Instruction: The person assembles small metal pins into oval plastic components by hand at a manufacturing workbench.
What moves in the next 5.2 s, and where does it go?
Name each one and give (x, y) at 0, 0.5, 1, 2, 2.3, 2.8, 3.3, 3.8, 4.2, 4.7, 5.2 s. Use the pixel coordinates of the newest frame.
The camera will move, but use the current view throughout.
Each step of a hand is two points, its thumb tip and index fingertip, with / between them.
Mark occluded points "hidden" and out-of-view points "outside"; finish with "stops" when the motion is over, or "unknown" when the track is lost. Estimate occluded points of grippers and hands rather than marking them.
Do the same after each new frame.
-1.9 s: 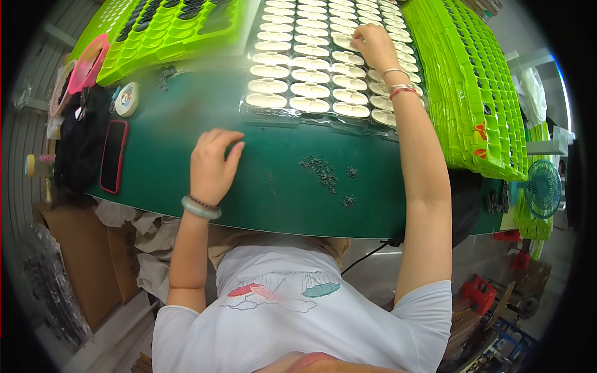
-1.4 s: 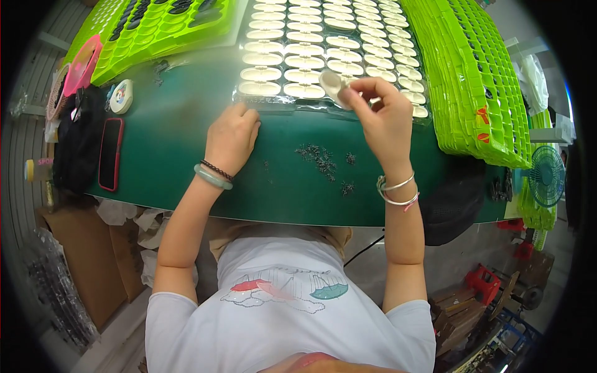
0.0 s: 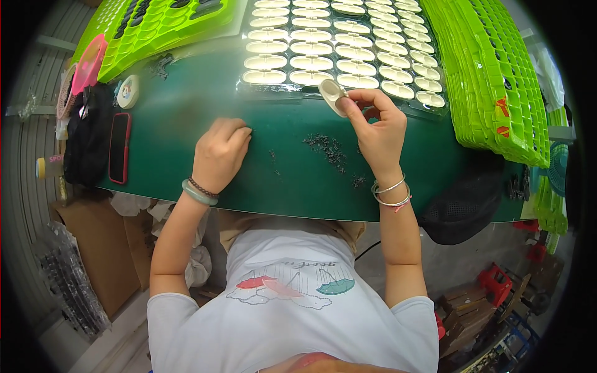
cream oval plastic component: (334, 97) (322, 102) (306, 106) (305, 106) (305, 106) (306, 104) (350, 10) (353, 29) stops
cream oval plastic component: (397, 90) (397, 90) (397, 90) (397, 90) (397, 90) (397, 90) (397, 90) (397, 90) (400, 91) (362, 110) (358, 87)
left hand: (245, 137)/(246, 132) (246, 133)/(243, 127) (307, 123)/(304, 117) (307, 118)/(304, 114) (306, 118)/(304, 114) (306, 119)/(303, 112) (245, 117)/(242, 115) (212, 129)/(212, 129) (238, 138)/(238, 133) (263, 156)/(270, 148) (241, 146)/(245, 134)
right hand: (343, 100)/(346, 97) (333, 108)/(335, 100) (319, 123)/(323, 119) (317, 124)/(321, 122) (317, 123)/(321, 119) (319, 122)/(322, 115) (358, 10)/(364, 9) (393, 30)/(391, 28) (406, 89)/(409, 85) (375, 110)/(380, 105) (361, 89)/(365, 87)

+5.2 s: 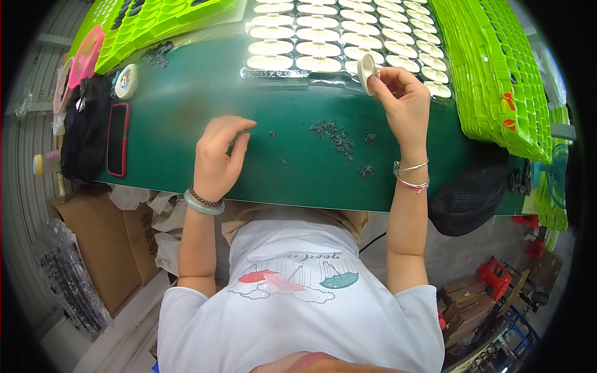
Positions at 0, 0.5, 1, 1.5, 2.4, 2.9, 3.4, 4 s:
cream oval plastic component: (368, 74) (367, 75) (364, 76) (357, 77) (309, 94) (308, 93) (307, 93) (317, 88)
left hand: (245, 133)/(250, 122) (247, 128)/(252, 117) (228, 121)/(232, 108) (235, 173)/(230, 164) (307, 111)/(305, 104) (306, 109)/(305, 103) (305, 107)/(304, 102) (296, 108)/(290, 100)
right hand: (369, 76)/(372, 75) (367, 77)/(371, 75) (366, 78)/(371, 76) (360, 81)/(364, 77) (321, 111)/(323, 101) (319, 112)/(323, 100) (317, 113)/(321, 100) (333, 101)/(333, 90)

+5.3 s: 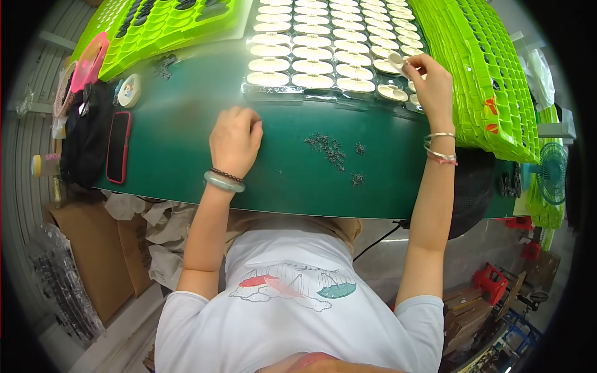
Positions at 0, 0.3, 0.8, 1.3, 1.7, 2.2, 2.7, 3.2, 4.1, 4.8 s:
cream oval plastic component: (399, 64) (372, 80) (355, 86) (350, 89) (342, 100) (302, 173) stops
left hand: (257, 122)/(249, 122) (246, 124)/(249, 118) (272, 130)/(277, 122) (252, 138)/(255, 131) (272, 143)/(273, 136) (275, 142)/(273, 140) (283, 156)/(283, 152) (277, 146)/(283, 155) stops
right hand: (404, 68)/(406, 66) (379, 85)/(380, 80) (360, 91)/(364, 86) (357, 93)/(359, 88) (349, 104)/(351, 98) (314, 172)/(318, 170) (296, 155)/(296, 151) (294, 153)/(294, 151) (293, 156)/(294, 153) (294, 159)/(295, 156)

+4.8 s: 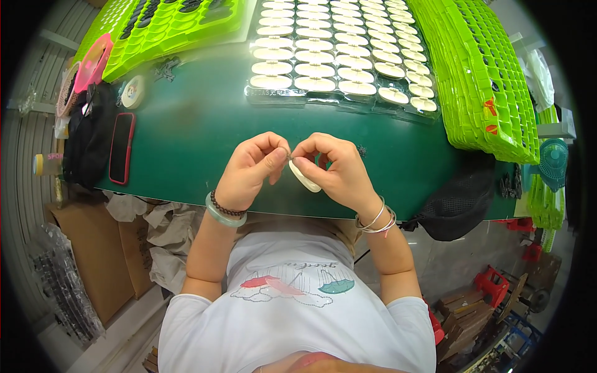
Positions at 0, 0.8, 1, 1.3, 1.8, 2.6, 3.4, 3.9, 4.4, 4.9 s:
cream oval plastic component: (305, 175) (305, 175) (305, 175) (305, 175) (305, 175) (305, 175) (306, 163) stops
left hand: (283, 146)/(286, 156) (289, 146)/(288, 157) (292, 143)/(292, 151) (287, 136)/(290, 150) (259, 133)/(258, 127) (298, 155)/(299, 147) (305, 177)/(302, 170) (304, 174)/(302, 168) stops
right hand: (296, 161)/(297, 158) (313, 155)/(319, 160) (316, 153)/(320, 158) (312, 145)/(320, 153) (305, 144)/(304, 147) (303, 165)/(303, 152) (315, 177)/(321, 176) stops

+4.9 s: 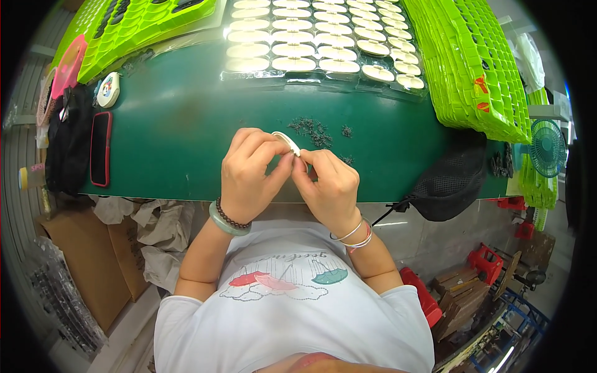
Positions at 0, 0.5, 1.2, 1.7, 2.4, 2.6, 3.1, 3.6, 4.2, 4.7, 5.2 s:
cream oval plastic component: (287, 145) (295, 143) (371, 55) (376, 61) stops
cream oval plastic component: (372, 48) (372, 48) (373, 47) (373, 47) (313, 68) (313, 68) (317, 62) (322, 55) (286, 77) stops
left hand: (286, 154)/(284, 150) (282, 160)/(274, 151) (348, 299)/(262, 296) (214, 159)/(204, 153) (242, 119)/(234, 122) (242, 119)/(237, 121) (406, 150)/(400, 136) (411, 91)/(405, 78) (287, 96)/(283, 90) (285, 95)/(282, 88) (284, 94)/(279, 89)
right hand: (297, 161)/(301, 156) (312, 150)/(317, 146) (380, 52)/(384, 48) (379, 46)/(379, 41) (328, 69)/(325, 63) (325, 71)/(323, 63) (260, 64)/(263, 60) (337, 70)/(345, 64) (297, 97)/(299, 88) stops

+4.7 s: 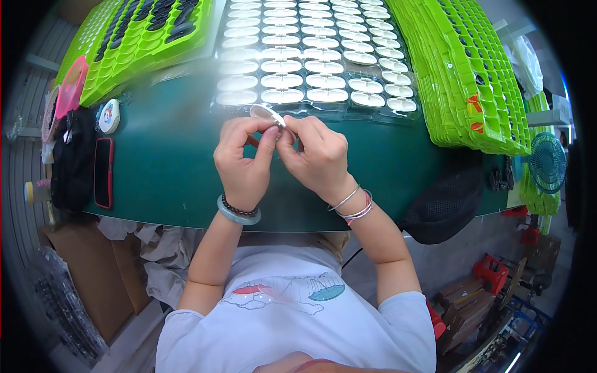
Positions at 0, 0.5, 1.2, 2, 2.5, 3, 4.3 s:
cream oval plastic component: (269, 116) (266, 117) (264, 118) (363, 73) (357, 75) stops
cream oval plastic component: (360, 58) (360, 58) (360, 58) (360, 58) (362, 52) (272, 184) (263, 191)
left hand: (272, 130)/(269, 123) (271, 128)/(266, 124) (273, 131)/(268, 122) (199, 166)/(196, 162) (246, 191)/(251, 182) (235, 168)/(234, 164) (251, 173)/(250, 167)
right hand: (285, 130)/(285, 120) (284, 132)/(283, 121) (283, 131)/(283, 119) (369, 66)/(368, 62) (370, 50)/(373, 44) (288, 180)/(290, 177) (261, 174)/(259, 173)

